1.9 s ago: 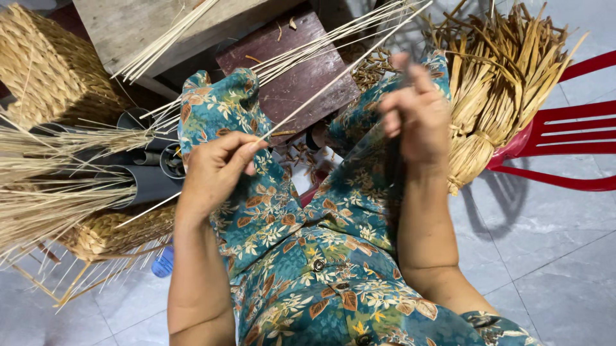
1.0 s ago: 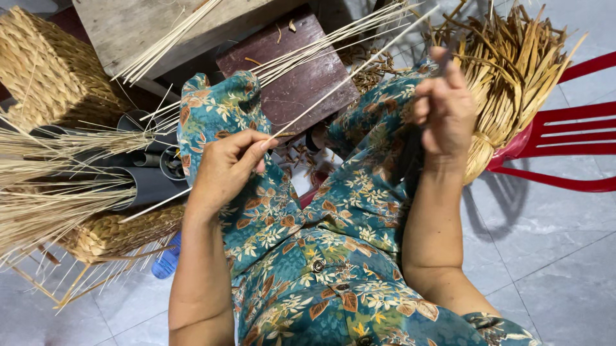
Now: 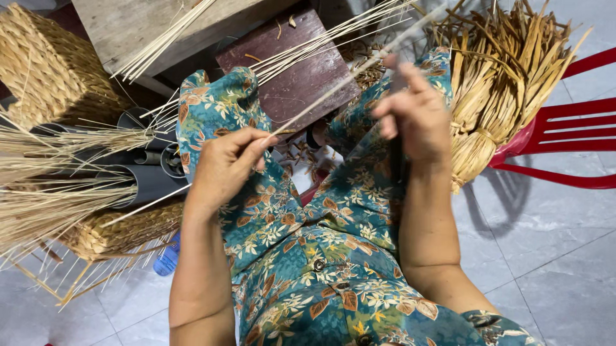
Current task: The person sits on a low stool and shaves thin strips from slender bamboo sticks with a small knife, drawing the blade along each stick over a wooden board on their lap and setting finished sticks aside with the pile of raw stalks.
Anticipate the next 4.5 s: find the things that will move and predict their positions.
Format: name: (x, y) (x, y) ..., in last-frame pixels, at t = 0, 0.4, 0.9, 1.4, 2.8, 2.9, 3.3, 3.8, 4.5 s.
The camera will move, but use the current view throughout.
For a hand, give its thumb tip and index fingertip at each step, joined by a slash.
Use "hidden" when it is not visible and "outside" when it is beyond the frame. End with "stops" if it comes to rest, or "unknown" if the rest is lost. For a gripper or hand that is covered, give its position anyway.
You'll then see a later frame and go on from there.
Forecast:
small knife with black handle: (398, 117) (410, 107) (369, 129) (414, 103) (376, 118) (414, 100) (360, 136) (417, 103) (394, 110)
thin pale bamboo stick: (281, 130) (284, 138) (297, 126) (285, 136) (307, 128) (301, 130) (306, 125) (297, 134) (302, 126)
left hand: (266, 140)/(274, 139) (268, 147)/(274, 145) (281, 137)/(288, 135) (270, 144)/(276, 142) (288, 140)/(293, 139) (279, 143)/(283, 142) (297, 133)/(301, 131) (279, 146)/(284, 145) (283, 138)/(284, 139)
right hand: (397, 96)/(395, 63) (411, 84)/(410, 62) (369, 113)/(363, 83) (419, 85)/(419, 62) (371, 98)/(368, 82) (412, 80)/(411, 62) (355, 119)/(344, 92) (416, 78)/(412, 61) (394, 87)/(392, 69)

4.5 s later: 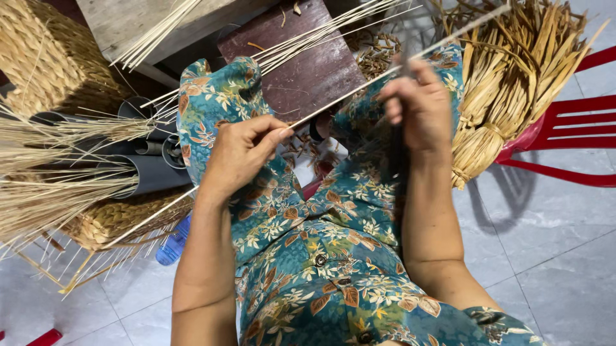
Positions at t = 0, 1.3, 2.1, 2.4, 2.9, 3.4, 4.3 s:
small knife with black handle: (400, 104) (357, 129) (358, 128) (369, 117) (394, 116) (429, 89) (349, 69)
thin pale bamboo stick: (306, 119) (320, 111) (312, 111) (305, 118) (302, 110) (297, 121) outside
left hand: (286, 131)/(287, 132) (305, 121)/(306, 121) (298, 122)/(299, 124) (290, 128)/(292, 128) (291, 120)/(294, 122) (277, 133)/(278, 132) (290, 47)/(290, 25)
right hand: (401, 80)/(400, 61) (357, 108)/(354, 78) (356, 107)/(352, 78) (366, 96)/(365, 77) (392, 98)/(388, 67) (429, 71)/(432, 49) (336, 43)/(325, 40)

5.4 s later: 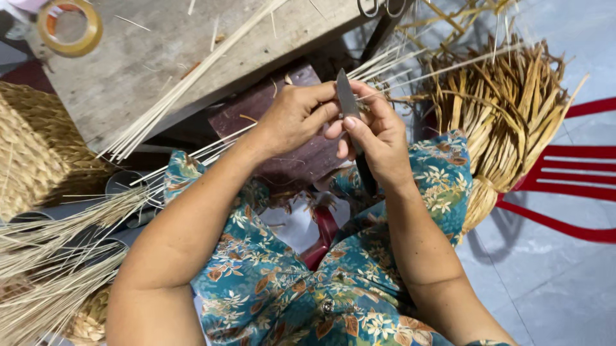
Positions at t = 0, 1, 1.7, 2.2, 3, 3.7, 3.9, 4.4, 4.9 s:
small knife with black handle: (355, 132) (374, 130) (462, 118) (398, 135) (492, 126) (410, 128) (457, 124) (415, 133) (460, 124)
thin pale bamboo stick: (335, 103) (324, 114) (319, 105) (310, 103) (276, 105) (311, 116) (317, 114) (310, 115) (316, 112)
left hand: (338, 105)/(347, 98) (319, 118)/(323, 115) (273, 112)/(276, 113) (300, 108)/(303, 109) (266, 109)/(273, 113) (299, 120)/(303, 123) (290, 119)/(294, 124) (299, 115)/(304, 119) (285, 119)/(288, 125)
right hand: (349, 118)/(349, 84) (374, 110)/(370, 88) (474, 99)/(479, 79) (404, 114)/(414, 78) (522, 91)/(530, 75) (412, 104)/(414, 81) (473, 98)/(479, 78) (425, 111)/(435, 79) (479, 97)/(487, 78)

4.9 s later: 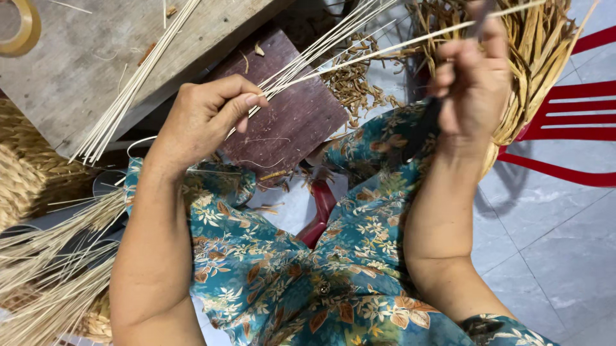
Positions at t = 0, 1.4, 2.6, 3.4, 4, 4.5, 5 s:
small knife with black handle: (452, 77) (479, 81) (451, 78) (362, 98) (461, 84) (339, 113) (454, 76)
thin pale bamboo stick: (289, 85) (256, 74) (293, 85) (290, 88) (264, 83) (301, 89) (170, 81)
left hand: (256, 97)/(261, 103) (248, 80)/(252, 77) (258, 96)/(262, 99) (280, 92)/(286, 94) (229, 93)/(236, 97) (280, 97)/(284, 100) (132, 47)/(150, 51)
right hand: (472, 43)/(481, 19) (514, 36)/(525, 16) (472, 47)/(480, 22) (359, 81)/(359, 45) (492, 44)/(504, 17) (337, 97)/(331, 64) (472, 44)/(482, 15)

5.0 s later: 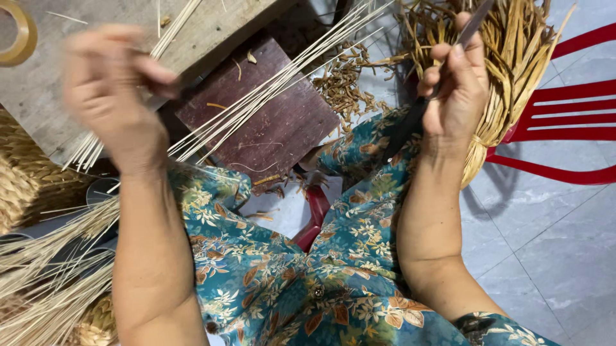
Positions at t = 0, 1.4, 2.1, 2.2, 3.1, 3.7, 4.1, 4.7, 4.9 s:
small knife with black handle: (440, 79) (342, 111) (366, 99) (385, 93) (426, 80) (426, 84) (414, 87) (403, 88) (396, 90)
thin pale bamboo stick: (164, 86) (312, 70) (301, 77) (313, 71) (265, 92) (271, 102) stops
thin pale bamboo stick: hidden hidden hidden hidden hidden hidden hidden (143, 35) (131, 33)
left hand: (125, 53)/(144, 57) (295, 105)/(300, 102) (242, 109)/(247, 104) (224, 107)/(230, 103) (274, 89)/(270, 88) (225, 44)/(216, 38) (178, 35)/(168, 26) outside/(134, 1) outside/(131, 10)
right hand: (455, 48)/(463, 21) (334, 95)/(331, 63) (363, 77)/(364, 45) (386, 68)/(389, 36) (449, 46)/(459, 21) (445, 50)/(447, 35) (426, 57)/(427, 37) (414, 56)/(412, 38) (403, 56)/(400, 39)

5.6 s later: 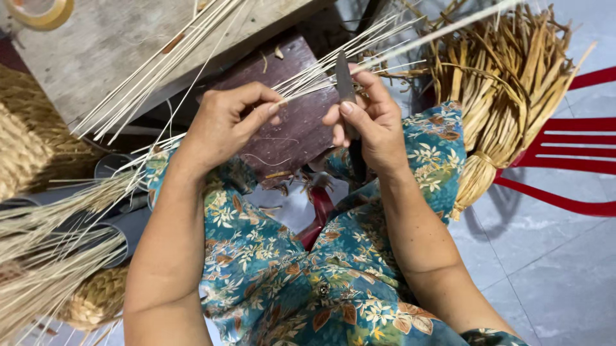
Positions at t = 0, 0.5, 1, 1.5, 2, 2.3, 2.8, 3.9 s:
small knife with black handle: (350, 117) (368, 111) (437, 93) (342, 121) (396, 104) (446, 91) (350, 115) (332, 168)
thin pale bamboo stick: (289, 98) (302, 100) (284, 99) (301, 103) (291, 96) (285, 95) (292, 92) (283, 84)
left hand: (274, 107)/(280, 99) (290, 105)/(294, 106) (275, 104)/(277, 105) (290, 111)/(297, 106) (267, 102)/(275, 100) (257, 99)/(264, 95) (274, 100)/(277, 89) (278, 90)/(281, 81)
right hand: (345, 103)/(346, 66) (366, 97)/(359, 73) (438, 73)/(448, 37) (338, 109)/(334, 80) (403, 83)/(405, 58) (459, 63)/(470, 34) (345, 102)/(343, 69) (303, 153)/(284, 120)

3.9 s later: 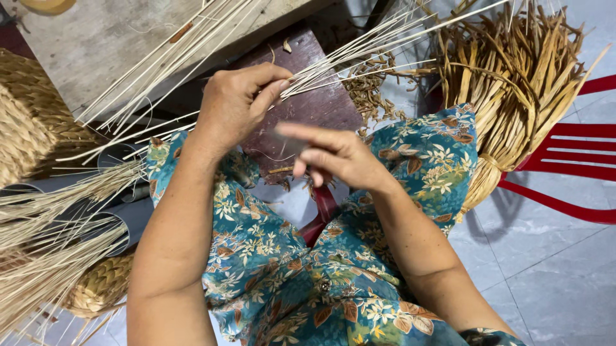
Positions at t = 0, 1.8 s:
small knife with black handle: (337, 165) (492, 98)
thin pale bamboo stick: (291, 79) (315, 68)
left hand: (286, 84)/(289, 75) (317, 72)/(312, 68)
right hand: (308, 150)/(290, 116) (520, 50)/(516, 61)

